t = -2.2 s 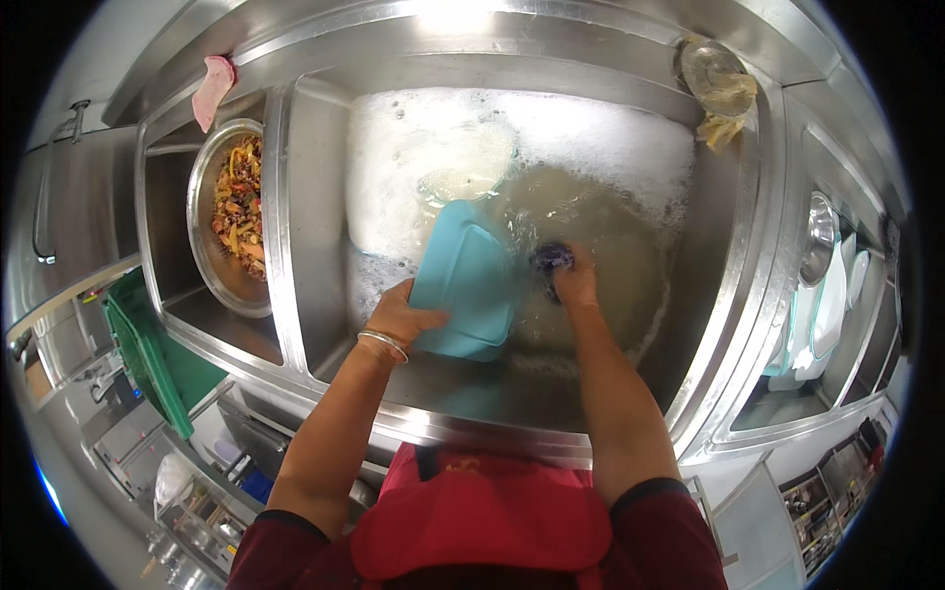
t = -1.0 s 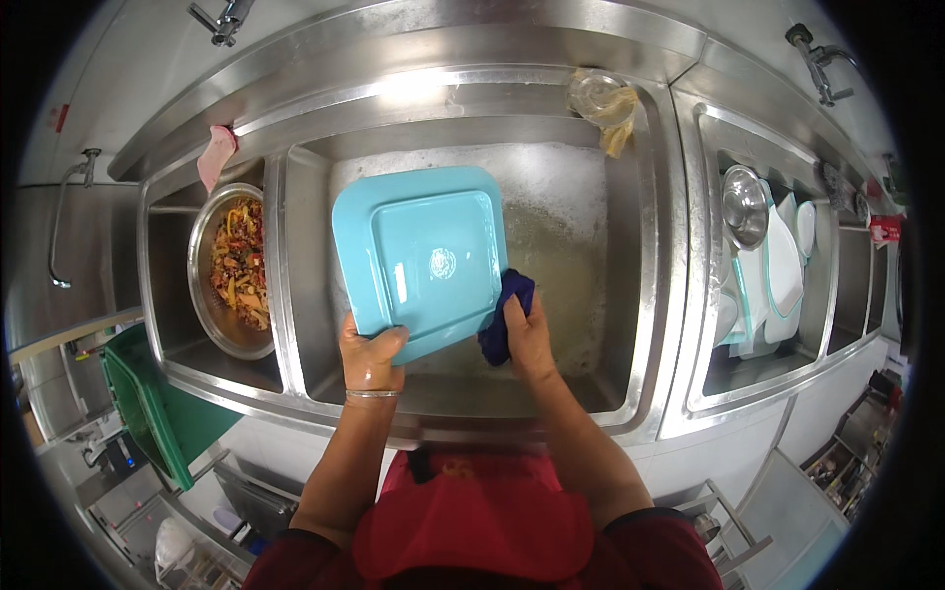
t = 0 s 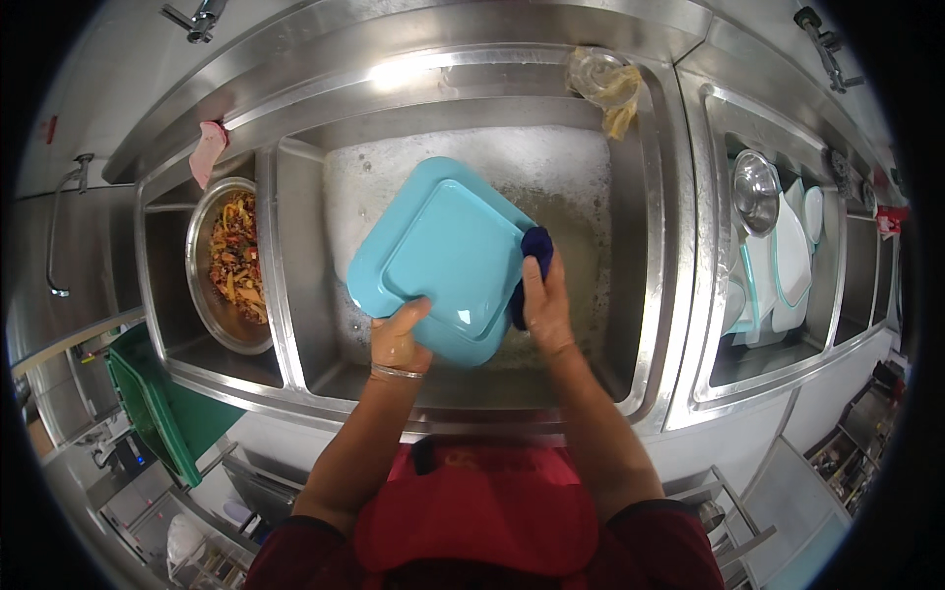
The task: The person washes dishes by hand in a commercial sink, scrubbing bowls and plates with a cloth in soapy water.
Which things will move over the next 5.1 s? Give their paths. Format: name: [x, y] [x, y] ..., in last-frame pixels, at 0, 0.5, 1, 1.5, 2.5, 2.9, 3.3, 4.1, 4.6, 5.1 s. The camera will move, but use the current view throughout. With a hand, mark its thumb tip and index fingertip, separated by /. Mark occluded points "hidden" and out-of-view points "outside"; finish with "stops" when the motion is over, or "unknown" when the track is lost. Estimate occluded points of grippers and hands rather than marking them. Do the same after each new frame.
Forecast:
dark blue dishcloth: [533, 265] [470, 326] [474, 327] [478, 327] [473, 342] [550, 284] [461, 279] [486, 279] [500, 257] [508, 306]
square teal and white plate: [443, 261] [394, 221] [608, 308] [771, 292] [766, 304] stops
white teal-rimmed bowl: hidden hidden hidden hidden [433, 210] [394, 270] [453, 324] [476, 241] [467, 258] [437, 247]
left hand: [425, 301]/[408, 266] [382, 273]/[361, 246] [578, 375]/[611, 360] [391, 278]/[370, 275] [407, 245]/[391, 234] [369, 291]/[354, 258] [430, 323]/[435, 294] [453, 288]/[440, 247] [440, 264]/[437, 239] [420, 259]/[413, 250]
right hand: [525, 262]/[534, 239] [472, 357]/[478, 317] [681, 356]/[665, 335] [772, 336]/[764, 325] [491, 343]/[483, 325] [551, 280]/[554, 268] [463, 316]/[457, 281] [473, 272]/[476, 264] [484, 241]/[491, 239] [515, 311]/[516, 288]

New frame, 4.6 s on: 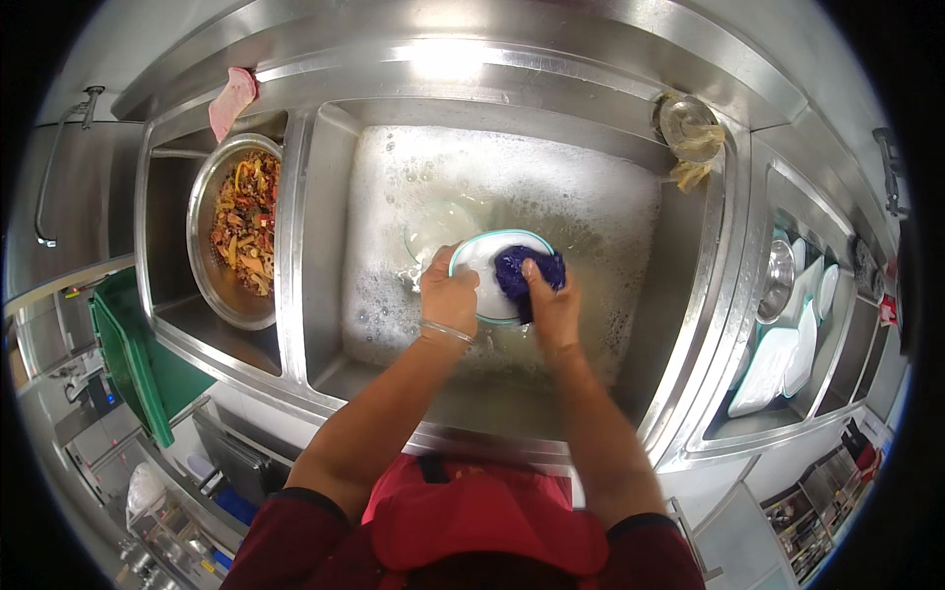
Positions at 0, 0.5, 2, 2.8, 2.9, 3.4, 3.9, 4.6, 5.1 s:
dark blue dishcloth: [527, 274] [519, 319] [518, 259] [489, 328] [491, 329] [511, 339] [529, 349] [524, 353] [543, 293]
white teal-rimmed bowl: [502, 276] [470, 256] [515, 316] [494, 289] [496, 286] [658, 357] [736, 351] [737, 355] [738, 360]
white teal-rimmed bowl: [439, 236] [439, 236] [439, 236] [439, 236] [439, 236] [439, 236] [439, 236] [449, 236] [507, 327]
left hand: [473, 278]/[474, 249] [450, 266]/[443, 254] [494, 305]/[504, 290] [432, 280]/[461, 268] [428, 277]/[457, 264] [628, 429]/[649, 415] [398, 262]/[377, 246] [437, 246]/[428, 244] [475, 319]/[486, 291]
right hand: [524, 263]/[528, 260] [530, 329]/[535, 307] [539, 288]/[543, 268] [506, 348]/[533, 323] [509, 352]/[532, 327] [669, 394]/[673, 357] [727, 374]/[734, 367] [534, 366]/[534, 334] [548, 334]/[547, 291]

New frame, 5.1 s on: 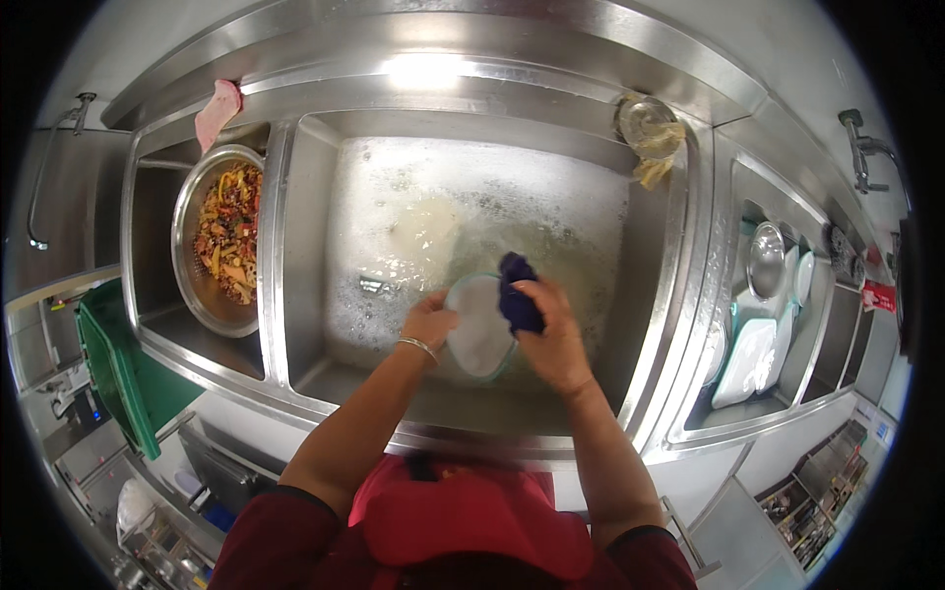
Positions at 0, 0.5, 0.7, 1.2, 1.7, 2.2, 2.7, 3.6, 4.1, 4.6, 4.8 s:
dark blue dishcloth: [517, 294] [525, 292] [495, 324] [528, 279] [516, 315] [505, 341] [552, 306] [521, 318] [471, 369] stops
white teal-rimmed bowl: [481, 324] [501, 305] [494, 282] [506, 296] [475, 266] [518, 289] [530, 337] [509, 306] [528, 287] [716, 379] [745, 367]
left hand: [452, 321]/[462, 294] [480, 300]/[490, 264] [465, 303]/[464, 260] [475, 306]/[486, 272] [448, 276]/[447, 267] [493, 309]/[507, 306] [489, 319]/[517, 323] [474, 319]/[481, 303] [488, 304]/[498, 278] [635, 408]/[659, 388] [508, 306]/[504, 277]
right hand: [522, 331]/[520, 289] [510, 284]/[513, 278] [480, 315]/[481, 311] [515, 282]/[528, 267] [510, 331]/[515, 307] [492, 339]/[517, 310] [547, 284]/[540, 275] [543, 279]/[521, 281] [513, 353]/[513, 331] [708, 394]/[710, 374] [732, 390]/[733, 386]

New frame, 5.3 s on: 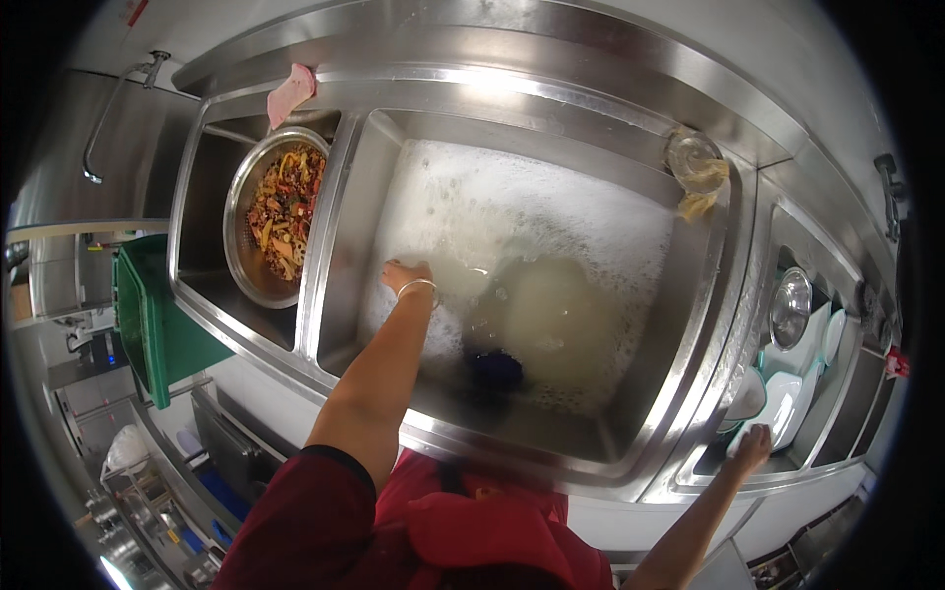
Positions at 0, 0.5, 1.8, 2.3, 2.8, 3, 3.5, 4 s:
dark blue dishcloth: [493, 372] [492, 370] [475, 289] [560, 317] [457, 293] [522, 253] [471, 316] [577, 339]
square teal and white plate: hidden [452, 247] [515, 323] [469, 307] [503, 314] [488, 318] [488, 297] [489, 305]
left hand: [421, 267]/[398, 264] [426, 280]/[412, 270] [431, 307]/[466, 307] [421, 323]/[434, 302] [459, 342]/[461, 304] [443, 363]/[451, 322] [433, 304]/[445, 297] [438, 313]/[444, 306]
right hand: [755, 427]/[761, 418] [501, 393]/[498, 362] [458, 341]/[461, 305] [548, 350]/[552, 319] [448, 332]/[451, 297] [501, 288]/[506, 257] [465, 363]/[456, 334] [567, 335]/[572, 324]

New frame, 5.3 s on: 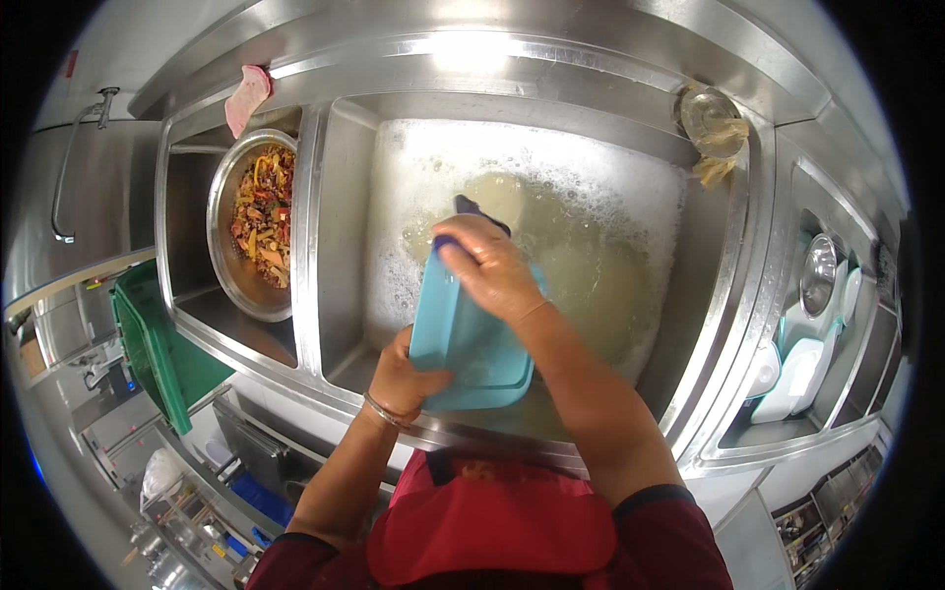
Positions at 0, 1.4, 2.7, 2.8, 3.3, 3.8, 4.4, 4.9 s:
dark blue dishcloth: [472, 224] [492, 307] [537, 250] [555, 262] [490, 295] [569, 276] [503, 331] [562, 355]
square teal and white plate: [475, 327] [510, 272] [499, 311] [504, 315] [489, 297] [477, 303] [470, 265] [476, 263]
left hand: [450, 374]/[445, 332] [427, 273]/[482, 267] [486, 344]/[483, 312] [488, 349]/[487, 317] [470, 337]/[473, 302] [452, 348]/[453, 311] [465, 308]/[450, 273] [448, 326]/[450, 301]
right hand: [452, 258]/[447, 241] [473, 338]/[461, 313] [537, 288]/[538, 256] [547, 291]/[551, 263] [502, 347]/[491, 313] [574, 275]/[572, 259] [493, 363]/[496, 342] [522, 366]/[527, 344]

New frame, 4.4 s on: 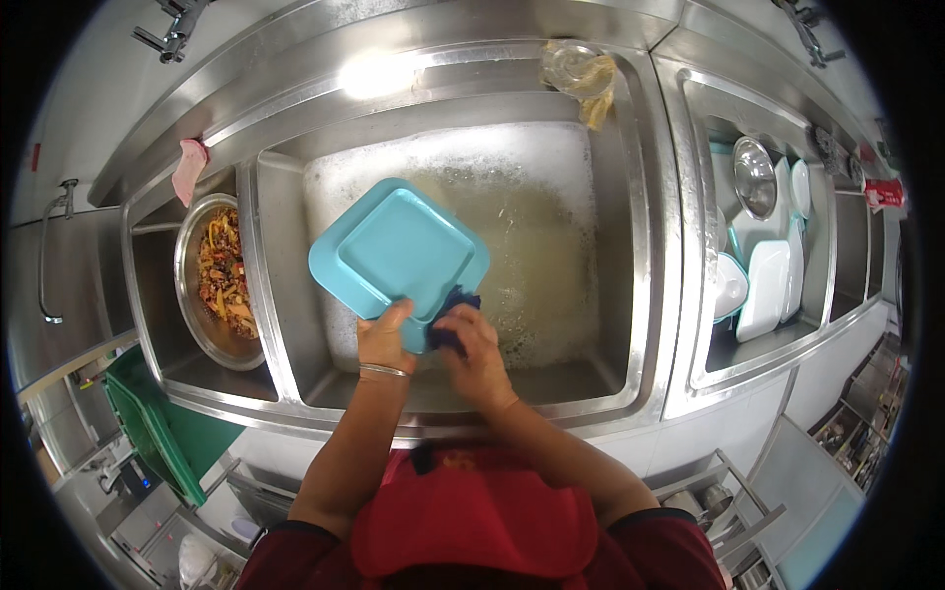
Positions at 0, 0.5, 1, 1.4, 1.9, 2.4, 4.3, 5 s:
dark blue dishcloth: [453, 319] [520, 330] [520, 330] [520, 330] [520, 330] [520, 330] [450, 284] [455, 291]
square teal and white plate: [399, 261] [392, 249] [652, 338] [785, 268] [782, 261] [785, 272] stops
left hand: [409, 303]/[390, 277] [393, 319]/[388, 296] [573, 401]/[599, 386] [530, 385]/[534, 368] [428, 352]/[421, 341] [392, 274]/[377, 270] [387, 319]/[367, 297] [377, 306]/[366, 291]
right hand: [449, 348]/[444, 327] [475, 343]/[477, 323] [671, 369]/[672, 344] [777, 304]/[776, 290] [770, 280]/[760, 277] [557, 333]/[550, 300] [460, 315]/[443, 291] [466, 322]/[452, 303]

